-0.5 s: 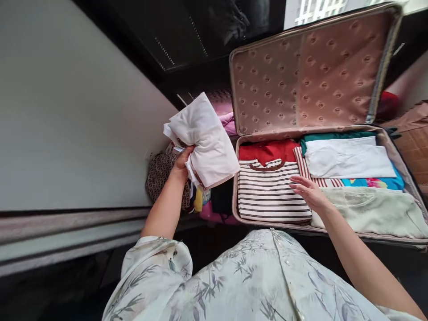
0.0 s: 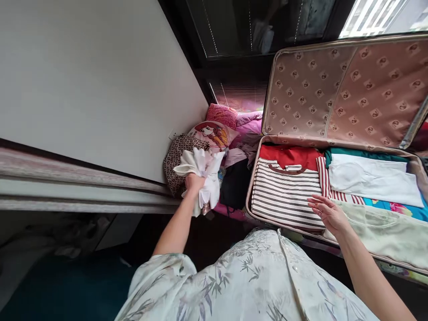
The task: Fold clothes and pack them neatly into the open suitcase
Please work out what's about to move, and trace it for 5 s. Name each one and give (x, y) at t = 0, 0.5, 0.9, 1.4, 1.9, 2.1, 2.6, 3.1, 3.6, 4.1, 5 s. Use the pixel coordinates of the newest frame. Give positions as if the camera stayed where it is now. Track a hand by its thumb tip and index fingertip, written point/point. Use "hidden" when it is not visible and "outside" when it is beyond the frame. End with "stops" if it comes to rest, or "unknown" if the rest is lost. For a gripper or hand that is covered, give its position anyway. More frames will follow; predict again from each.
off-white crumpled garment: (202, 177) (233, 177) (230, 176) stops
white folded shirt: (373, 179) (373, 179) (373, 179) (373, 179) (368, 176) (368, 177) (380, 180) (367, 169) (373, 177) (386, 179) (389, 239)
dark teal garment: (364, 154) (364, 154) (364, 154) (364, 154) (364, 154) (364, 154) (364, 154) (370, 157) (376, 161) (392, 164) (382, 210)
left hand: (207, 177)/(202, 176) (245, 192)/(244, 178) (245, 176)/(248, 176) (319, 196)/(324, 191) (342, 173)/(346, 157) (341, 173)/(345, 156) (348, 169)/(352, 172) (338, 157)/(332, 150) (342, 164)/(347, 162) (349, 164)/(362, 158) (344, 217)/(354, 205)
right hand: (314, 203)/(313, 197) (326, 219)/(326, 212) (374, 220)/(370, 214) (386, 189)/(392, 180) (376, 181)/(375, 160) (380, 180)/(382, 168) (383, 178)/(380, 168) (386, 167)/(383, 158) (398, 174)/(388, 167) (423, 182)/(415, 174) (410, 234)/(396, 211)

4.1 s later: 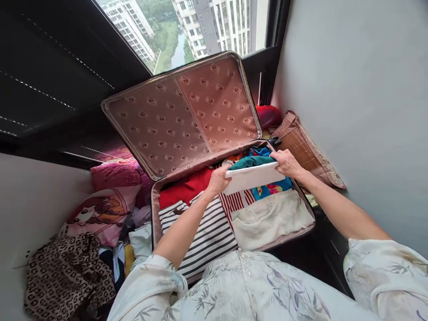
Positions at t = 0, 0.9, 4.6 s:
white folded shirt: (253, 178) (275, 230) (110, 282)
dark teal garment: (251, 162) (263, 205) hidden
left hand: (228, 177)/(234, 167) (249, 226)/(251, 209) unknown
right hand: (275, 164)/(270, 159) (286, 212)/(273, 198) (129, 243)/(126, 236)

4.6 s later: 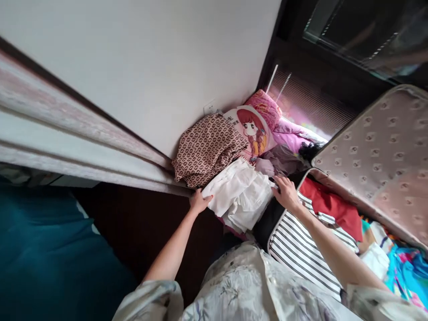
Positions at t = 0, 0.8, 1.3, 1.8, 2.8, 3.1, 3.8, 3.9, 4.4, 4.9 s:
white folded shirt: (231, 185) (210, 191) stops
black and white striped shirt: (309, 250) (310, 244) (313, 247) (336, 246) (251, 157) (237, 181) (235, 176) stops
lilac folded garment: hidden hidden hidden (344, 266) (344, 266) (344, 266) (335, 256) (339, 259) (382, 251) (350, 217)
right hand: (272, 186)/(270, 176) (332, 273)/(337, 264) (330, 277)/(334, 276) (334, 290)/(334, 259) (339, 288)/(344, 277) (336, 279)/(341, 272) (330, 255)/(340, 258) (331, 256)/(336, 255) (368, 250)/(370, 245) (340, 236)/(339, 216)

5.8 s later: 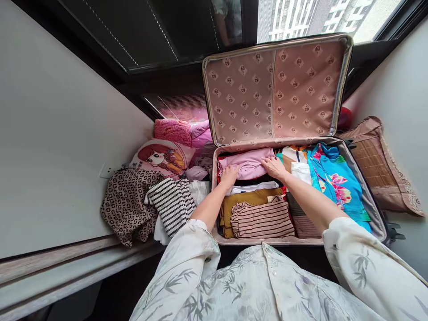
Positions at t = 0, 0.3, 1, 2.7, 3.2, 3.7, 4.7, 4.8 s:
lilac folded garment: (247, 164) (243, 157) (190, 206) (197, 205) stops
red folded garment: hidden (238, 170) (178, 212) stops
blue floral garment: (338, 183) (338, 183) (338, 183) (310, 204) (261, 210) (321, 213) stops
left hand: (233, 173)/(237, 165) (218, 171)/(226, 160) (205, 243)/(207, 218) (296, 191)/(303, 200) (265, 213)/(270, 202) (326, 212)/(322, 192) (316, 215)/(311, 194) (317, 217)/(313, 196)
right hand: (267, 167)/(261, 162) (264, 152)/(259, 147) (200, 185)/(198, 187) (307, 214)/(301, 203) (324, 207)/(316, 199) (375, 223)/(369, 217) (364, 216)/(352, 197) (347, 199)/(335, 184)

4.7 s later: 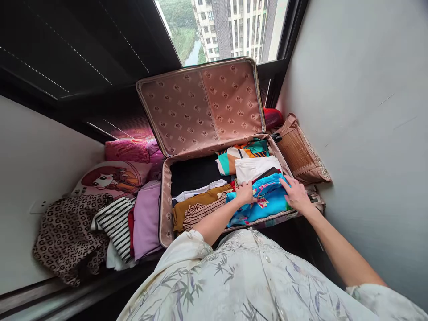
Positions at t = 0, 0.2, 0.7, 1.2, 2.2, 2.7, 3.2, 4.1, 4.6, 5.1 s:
blue floral garment: (261, 200) (263, 201) (266, 205) (189, 212) (120, 232) stops
mustard folded garment: (193, 204) (193, 204) (193, 204) (193, 204) (193, 204) (193, 204) (193, 204) (193, 204) (211, 197) (209, 196)
left hand: (257, 202)/(253, 185) (257, 204)/(254, 186) (255, 211)/(258, 194) (181, 228)/(176, 216) (118, 222)/(120, 217) (134, 215)/(135, 210) (197, 225)/(199, 220) (208, 222)/(211, 215) (206, 213)/(207, 204) (201, 213)/(199, 197)
right hand: (287, 194)/(279, 180) (275, 182)/(265, 172) (272, 182)/(270, 177) unknown

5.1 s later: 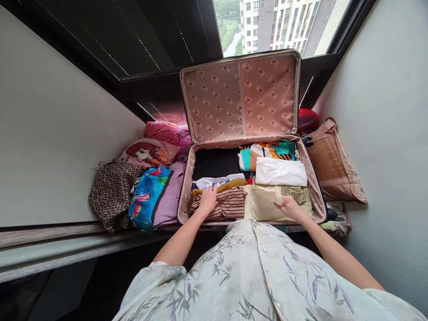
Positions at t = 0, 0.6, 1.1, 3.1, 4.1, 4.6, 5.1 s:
pale yellow folded garment: (264, 202) (290, 146) (278, 165) (229, 197) (157, 164) (157, 186) (157, 186)
pink and brown striped garment: (224, 204) (225, 203) (225, 203) (196, 213) (134, 200) (149, 215) (149, 215)
mustard folded garment: (226, 186) (226, 185) (226, 185) (203, 200) (152, 210) (164, 216) (164, 216)
left hand: (217, 201)/(217, 185) (217, 200)/(218, 189) (217, 199)/(218, 188) (199, 203)/(203, 199) (132, 206)/(140, 197) (152, 228)/(154, 225) (212, 199)/(207, 179)
right hand: (274, 202)/(277, 205) (283, 160)/(283, 153) (298, 168)/(301, 162) (225, 216)/(220, 204) (144, 206)/(131, 193) unknown

